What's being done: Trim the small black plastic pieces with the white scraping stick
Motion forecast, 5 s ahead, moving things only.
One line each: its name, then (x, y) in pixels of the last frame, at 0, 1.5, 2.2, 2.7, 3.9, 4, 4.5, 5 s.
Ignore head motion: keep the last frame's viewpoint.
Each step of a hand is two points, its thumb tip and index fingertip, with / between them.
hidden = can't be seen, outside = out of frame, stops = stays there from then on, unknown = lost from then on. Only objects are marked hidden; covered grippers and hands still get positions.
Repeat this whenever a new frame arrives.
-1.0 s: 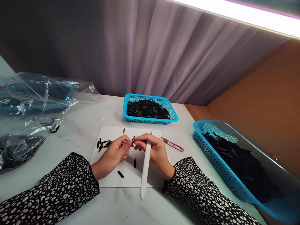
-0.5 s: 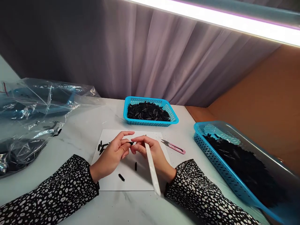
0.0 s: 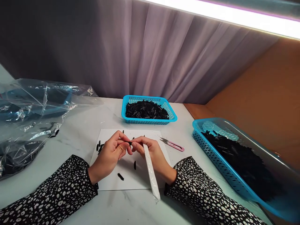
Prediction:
white scraping stick: (151, 170) (151, 169) (160, 166) (165, 156) (162, 163) (162, 165) (160, 168) (162, 167)
left hand: (131, 140)/(127, 143) (130, 138)/(127, 139) (132, 138)/(127, 144) (130, 141)/(129, 136) (131, 141)/(130, 152) (130, 141)/(130, 150) (127, 141)/(127, 135) (128, 138)/(127, 137)
right hand: (132, 143)/(130, 147) (135, 143)/(135, 142) (132, 143)/(132, 144) (139, 135)/(142, 144) (134, 143)/(133, 143) (134, 142)/(134, 142) (136, 141)/(136, 141) (138, 138)/(138, 143)

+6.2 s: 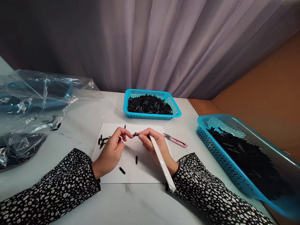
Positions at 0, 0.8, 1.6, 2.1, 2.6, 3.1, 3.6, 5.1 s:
white scraping stick: (162, 162) (178, 150) (166, 153) (176, 142) (164, 161) (164, 156) (167, 153) (165, 157)
small black plastic piece: (122, 171) (122, 171) (129, 152) (133, 140) (132, 136) (137, 133) (138, 133) hidden
small black plastic piece: (136, 160) (136, 160) (136, 160) (136, 160) (136, 160) (136, 160) (137, 147) (135, 134)
left hand: (126, 140)/(130, 137) (133, 137)/(133, 128) (126, 170)/(126, 162) (133, 140)/(132, 142) (133, 134)/(128, 134) (131, 147)/(139, 151) (134, 146)/(134, 150) (133, 138)/(139, 138)
right hand: (138, 134)/(138, 138) (145, 131)/(146, 139) (141, 131)/(140, 136) (146, 129)/(147, 137) (138, 134)/(135, 133) (139, 132)/(139, 135) (142, 130)/(141, 135) (139, 132)/(140, 139)

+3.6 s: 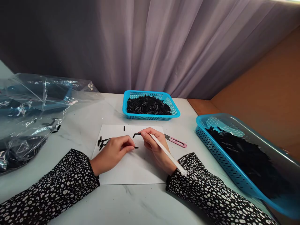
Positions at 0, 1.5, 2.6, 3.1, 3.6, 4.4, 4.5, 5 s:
white scraping stick: (166, 153) (164, 157) (158, 162) (160, 161) (163, 160) (175, 149) (179, 145) (160, 166)
small black plastic piece: (136, 148) (134, 135) hidden hidden hidden hidden hidden hidden
left hand: (134, 147)/(134, 151) (133, 140)/(138, 139) (129, 137)/(133, 125) (115, 145)/(113, 138) (129, 136)/(126, 140) (132, 134)/(130, 132) (133, 134)/(130, 131) (134, 138)/(133, 131)
right hand: (141, 131)/(140, 136) (138, 133)/(140, 140) (136, 138)/(133, 137) (137, 137)/(135, 136) (137, 135)/(139, 141) (145, 134)/(145, 140) (146, 133)/(145, 139) (136, 138)/(133, 138)

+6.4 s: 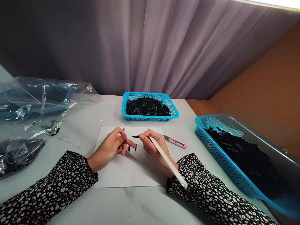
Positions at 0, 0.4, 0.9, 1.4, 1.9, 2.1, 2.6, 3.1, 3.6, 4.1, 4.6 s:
white scraping stick: (167, 161) (173, 152) (158, 168) (166, 159) (167, 158) (167, 156) (179, 144) (162, 168) (166, 160) (168, 158) (162, 165)
left hand: (130, 132)/(125, 139) (130, 132)/(129, 135) (131, 138)/(132, 135) (132, 134)/(125, 138) (131, 133)/(128, 135) (132, 133)/(129, 137) (133, 134)/(128, 139) (134, 136)/(131, 143) (130, 137)/(128, 133) (134, 135)/(132, 138) (135, 136)/(129, 144)
right hand: (139, 134)/(142, 142) (144, 133)/(146, 140) (134, 141)/(133, 140) (139, 134)/(138, 139) (140, 133)/(141, 140) (141, 133)/(140, 140) (146, 131)/(146, 140) (135, 141)/(133, 139) (139, 135)/(139, 140) (141, 134)/(142, 141) (135, 141)/(134, 140)

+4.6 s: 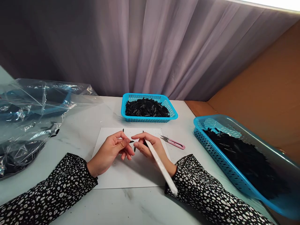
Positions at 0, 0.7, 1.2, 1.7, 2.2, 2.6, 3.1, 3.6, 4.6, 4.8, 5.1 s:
white scraping stick: (161, 166) (161, 168) (156, 165) (133, 115) (166, 161) (160, 172) (160, 174) (157, 184) (163, 172) (159, 178) (155, 176)
small black plastic piece: hidden hidden (131, 139) (128, 139) (126, 140) (126, 142) (128, 144) (131, 144) (131, 142) stops
left hand: (133, 137)/(128, 145) (132, 153)/(138, 156) (132, 140)/(132, 139) (129, 137)/(128, 136) (128, 138)/(128, 136) (130, 139)/(128, 138) stops
right hand: (134, 142)/(133, 141) (136, 140)/(134, 139) (133, 140)/(131, 139) (128, 103)/(129, 104) (139, 140)/(137, 136) (135, 152)/(134, 154) (135, 151)/(133, 155) (138, 147)/(134, 156) (136, 148)/(136, 152) (136, 149)/(132, 154) (139, 144)/(134, 148)

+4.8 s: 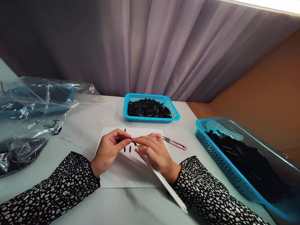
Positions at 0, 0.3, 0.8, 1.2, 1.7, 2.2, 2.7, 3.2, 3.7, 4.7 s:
white scraping stick: (162, 178) (158, 176) (170, 167) (149, 151) (149, 160) (151, 160) (154, 162) (166, 153) (177, 143) (163, 160)
small black plastic piece: (134, 142) (134, 141) (133, 140) (133, 140) (139, 137) hidden hidden hidden hidden hidden
left hand: (133, 139)/(130, 138) (134, 140)/(131, 140) (134, 141)/(132, 141) (133, 141)/(130, 141) (131, 137)/(129, 129) (133, 139)/(127, 131) (131, 143)/(134, 143) (132, 146)/(131, 151) (132, 136)/(131, 135) (123, 147)/(125, 149)
right hand: (138, 148)/(135, 153) (141, 144)/(137, 147) (142, 136)/(137, 135) (141, 133)/(137, 128) (139, 138)/(139, 134) (136, 141)/(135, 136) (138, 138)/(138, 141) (143, 133)/(146, 143) (146, 132)/(145, 139) (141, 135)/(140, 140)

